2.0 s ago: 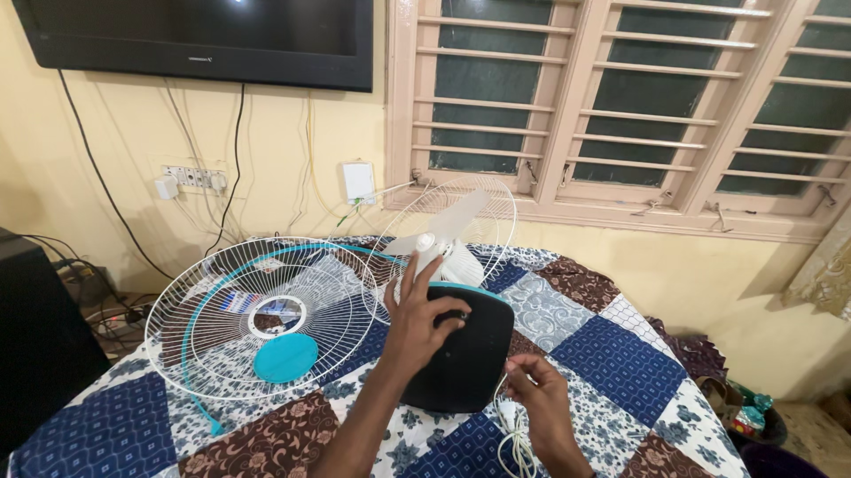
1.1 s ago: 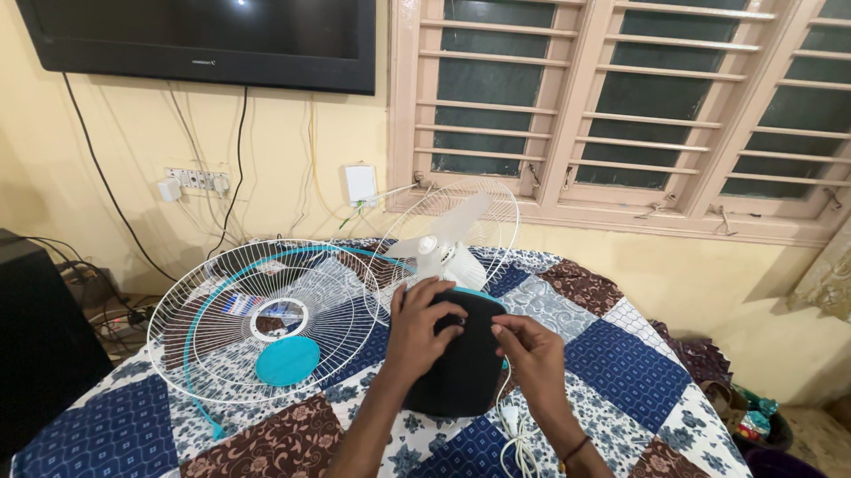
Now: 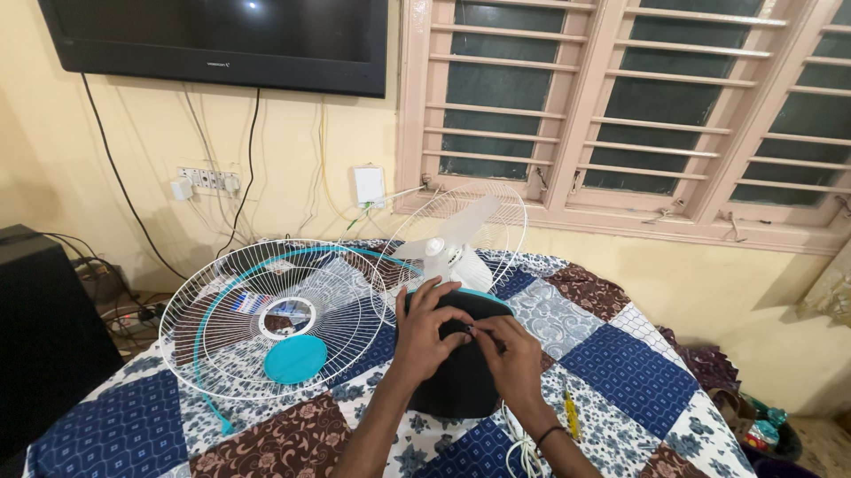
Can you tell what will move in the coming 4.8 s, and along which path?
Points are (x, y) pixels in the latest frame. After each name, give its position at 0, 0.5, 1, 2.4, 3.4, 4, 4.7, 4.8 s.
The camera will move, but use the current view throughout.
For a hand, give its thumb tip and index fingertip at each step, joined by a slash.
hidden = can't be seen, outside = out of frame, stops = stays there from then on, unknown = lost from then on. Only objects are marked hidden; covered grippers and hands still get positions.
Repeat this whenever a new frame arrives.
small metal screw: (473, 327) hidden hidden (473, 335) hidden hidden (506, 344) (499, 346)
left hand: (469, 342)/(468, 326) (470, 341)/(469, 327) (471, 341)/(468, 327) (474, 346)/(472, 330) (482, 352)/(476, 338) (470, 338)/(465, 320) (477, 347)/(472, 341) (478, 346)/(472, 344)
right hand: (477, 332)/(477, 324) (477, 334)/(476, 327) (479, 336)/(475, 327) (476, 340)/(484, 335) (484, 368)/(485, 342) (516, 356)/(517, 338) (509, 349)/(512, 337) (502, 354)/(507, 342)

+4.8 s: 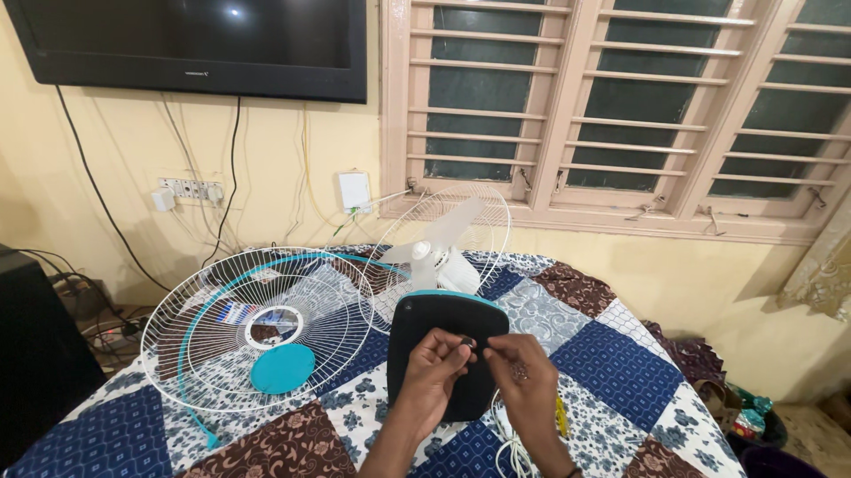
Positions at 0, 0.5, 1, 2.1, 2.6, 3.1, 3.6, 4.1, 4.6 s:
small black rubber foot: (468, 341) (475, 348) (498, 355) (501, 346) (518, 341) (519, 341) (505, 325) (507, 325) hidden
small metal screw: (485, 347) (495, 352) (503, 357) hidden hidden hidden hidden hidden hidden
left hand: (465, 347)/(459, 345) (473, 354)/(463, 354) (491, 358)/(496, 351) (495, 353)/(495, 346) (489, 325)/(493, 302) (496, 337)/(493, 297) stops
right hand: (489, 354)/(493, 342) (482, 356)/(483, 352) (505, 355)/(499, 359) (501, 353)/(506, 344) (518, 346)/(516, 344) (519, 345)/(516, 342) (505, 331)/(507, 323) (500, 325)/(510, 322) (505, 323)/(524, 307)

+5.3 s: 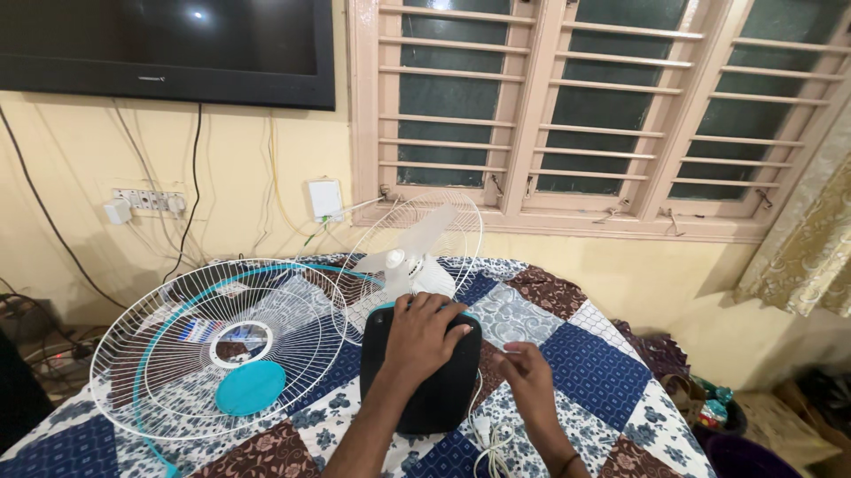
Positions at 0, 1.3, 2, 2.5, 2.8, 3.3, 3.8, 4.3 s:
yellow screwdriver: hidden (547, 388) (497, 371) (483, 368) (483, 369) (480, 367) (479, 362) (478, 350)
right hand: (498, 358)/(503, 348) (550, 398)/(550, 384) (497, 379)/(499, 351) (480, 378)/(481, 347) (484, 377)/(483, 345) (485, 378)/(485, 347) (483, 377)/(481, 341) (486, 370)/(482, 340)

